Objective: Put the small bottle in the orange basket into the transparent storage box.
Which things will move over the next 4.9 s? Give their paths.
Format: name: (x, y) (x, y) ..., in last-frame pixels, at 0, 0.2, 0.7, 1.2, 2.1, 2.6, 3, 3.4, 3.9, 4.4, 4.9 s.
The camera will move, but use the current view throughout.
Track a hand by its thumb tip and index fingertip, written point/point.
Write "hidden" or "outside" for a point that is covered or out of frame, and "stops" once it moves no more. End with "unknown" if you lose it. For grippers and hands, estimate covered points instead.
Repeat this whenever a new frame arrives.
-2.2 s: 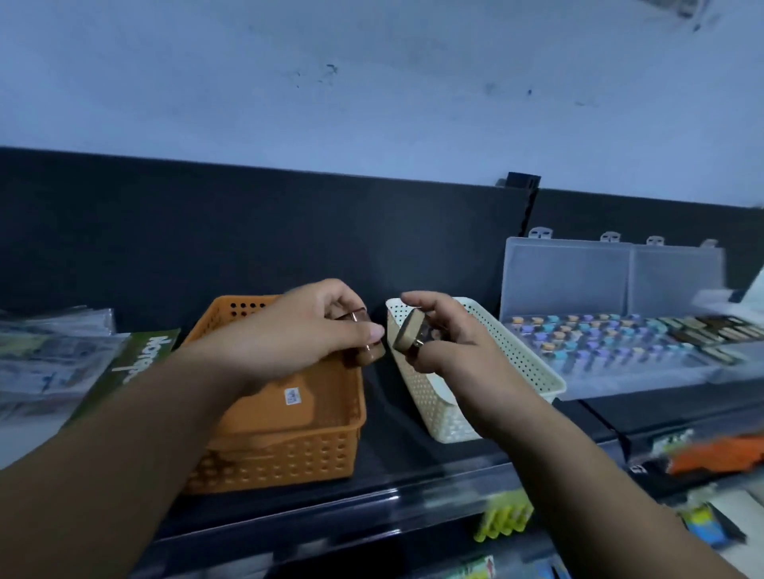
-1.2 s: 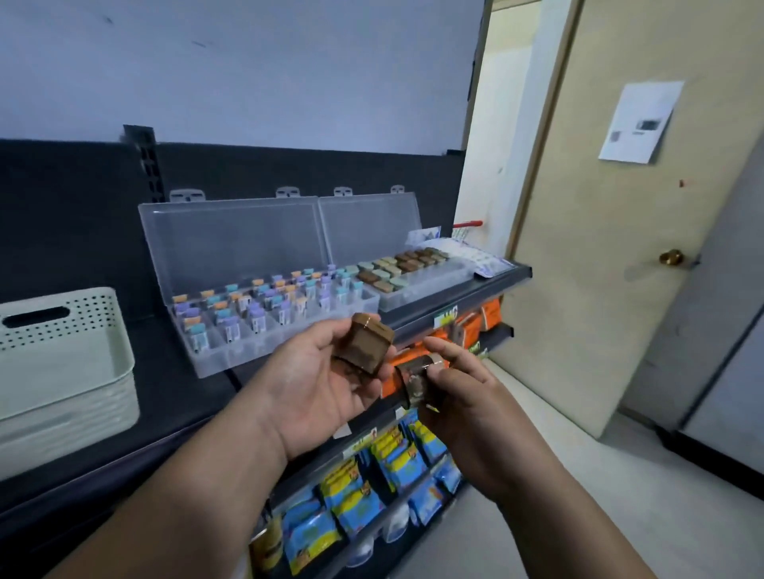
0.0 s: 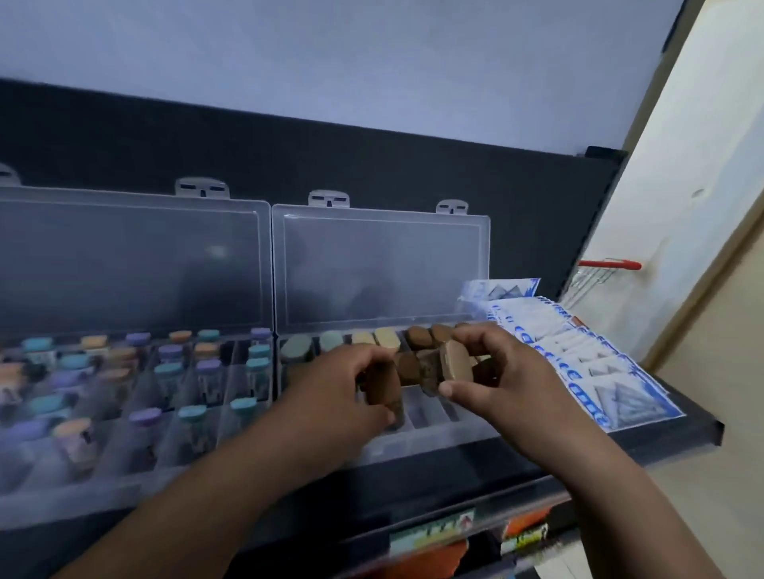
small bottle with brown cap: (383, 387) (386, 384) (382, 402) (388, 410) hidden hidden hidden hidden hidden hidden hidden
small bottle with tan cap: (448, 367) (439, 375) (429, 391) (426, 402) hidden hidden hidden hidden hidden hidden hidden
left hand: (399, 407)/(408, 348) (402, 401)/(412, 348) (397, 417)/(396, 366) (406, 415)/(401, 361) unknown
right hand: (436, 385)/(441, 332) (424, 399)/(426, 353) (412, 419)/(409, 368) (411, 421)/(403, 361) unknown

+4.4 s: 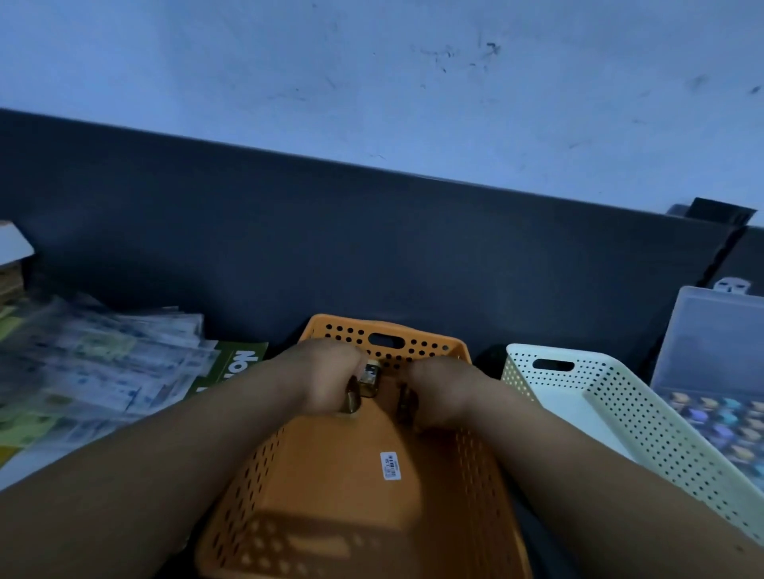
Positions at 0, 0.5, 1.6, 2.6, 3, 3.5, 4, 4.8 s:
small bottle with tan cap: (351, 395) (417, 362) hidden outside outside outside outside outside
small bottle with beige cap: (406, 404) (462, 370) outside outside outside outside outside outside
left hand: (345, 397)/(357, 389) (428, 368)/(427, 350) unknown
right hand: (413, 424)/(400, 398) (459, 400)/(446, 352) outside outside outside outside outside outside

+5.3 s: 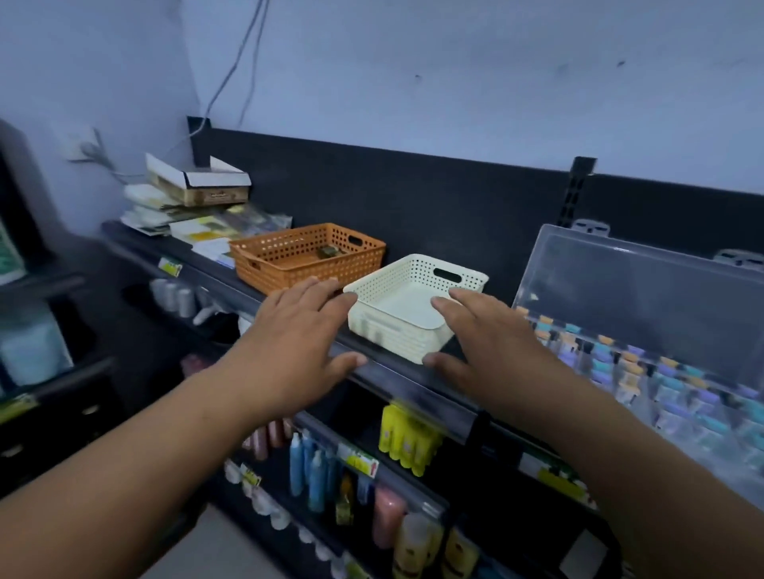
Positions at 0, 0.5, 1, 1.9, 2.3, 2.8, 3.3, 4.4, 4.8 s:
small bottle with green cap: hidden (325, 247) (325, 247) hidden hidden (322, 221) (335, 194) outside outside
small bottle with khaki cap: hidden (336, 253) (336, 253) (334, 250) (335, 258) (338, 224) (357, 210) outside outside
left hand: (375, 348)/(363, 274) (320, 259)/(312, 213) (314, 240)/(316, 213) (325, 249)/(334, 249) (320, 255)/(329, 251) (323, 234)/(322, 219) (340, 196)/(344, 186) outside outside
right hand: (419, 351)/(430, 288) (368, 262)/(373, 226) (336, 241)/(344, 223) (328, 254)/(337, 250) (330, 261)/(338, 251) (331, 230)/(340, 219) (338, 218)/(358, 207) outside outside

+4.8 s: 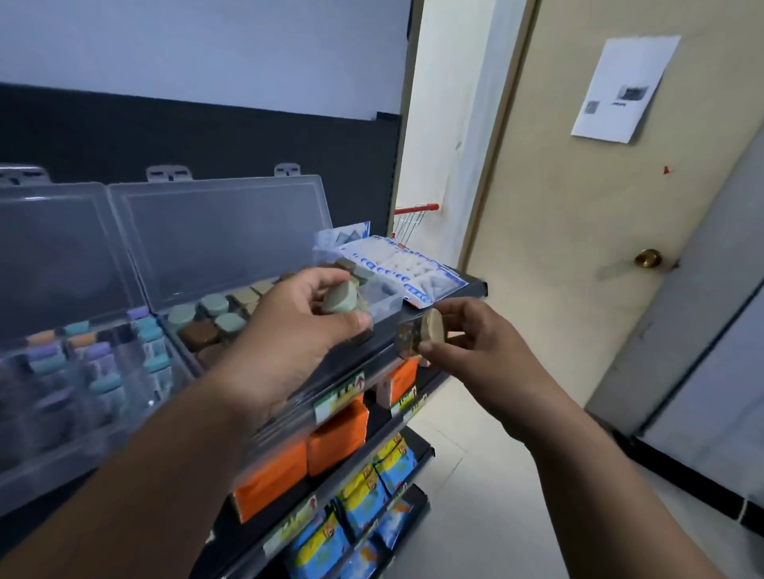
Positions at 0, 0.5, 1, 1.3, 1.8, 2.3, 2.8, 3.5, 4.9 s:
small bottle with green cap: (344, 301) (361, 271) (366, 276) (367, 287) stops
small bottle with khaki cap: (421, 333) (408, 265) (392, 268) (389, 277) (391, 282) stops
left hand: (371, 320)/(360, 273) (389, 282)/(369, 247) (390, 279)/(371, 248) (392, 289)/(373, 263) (394, 288)/(378, 269) (389, 288)/(379, 264) (379, 273)/(365, 254) (354, 266)/(340, 265) (338, 314)/(319, 303)
right hand: (419, 344)/(426, 309) (405, 273)/(401, 245) (393, 279)/(377, 257) (389, 289)/(372, 269) (392, 291)/(376, 271) (407, 278)/(370, 276) (392, 268)/(361, 263) (360, 261)/(345, 262) (353, 320)/(334, 322)

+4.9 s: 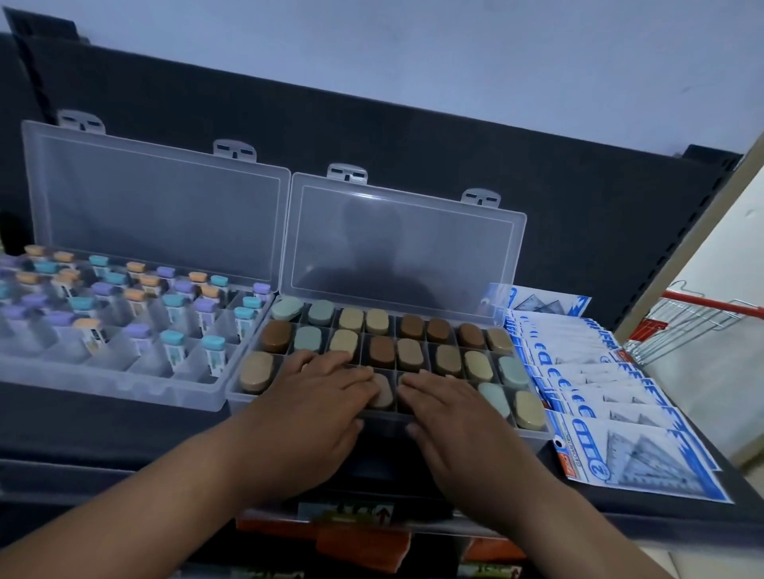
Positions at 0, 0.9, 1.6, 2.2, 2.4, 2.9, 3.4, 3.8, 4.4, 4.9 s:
left hand: (367, 416)/(391, 377) (261, 424)/(266, 396) (295, 446)/(303, 395) (269, 362)/(302, 322) (262, 348)/(299, 320) (280, 318)/(293, 322) (279, 316)/(299, 306) (284, 310)/(308, 279) (356, 334)/(358, 333) (358, 338)/(356, 327)
right hand: (413, 432)/(405, 410) (317, 430)/(325, 399) (307, 420)/(319, 388) (280, 357)/(298, 342) (278, 353)/(298, 343) (308, 324)/(318, 320) (313, 327)/(317, 310) (350, 290)/(349, 267) (391, 334)/(382, 321) (380, 334)/(386, 337)

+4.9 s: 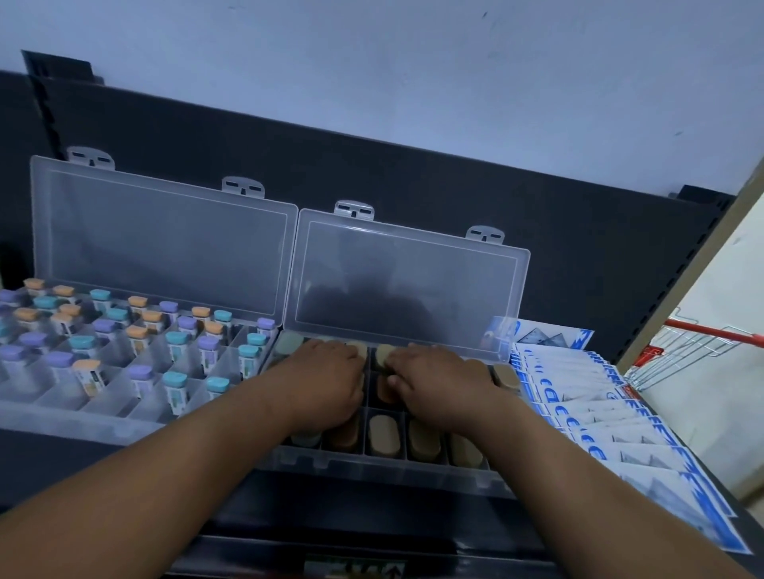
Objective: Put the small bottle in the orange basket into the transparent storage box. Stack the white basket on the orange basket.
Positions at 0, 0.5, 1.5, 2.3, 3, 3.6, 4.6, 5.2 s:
left hand: (366, 378)/(363, 365) (345, 364)/(361, 326) (404, 407)/(418, 373) (272, 408)/(266, 343) outside outside outside outside
right hand: (389, 374)/(394, 376) (457, 358)/(444, 335) (457, 386)/(442, 377) (328, 411)/(314, 382) outside outside outside outside

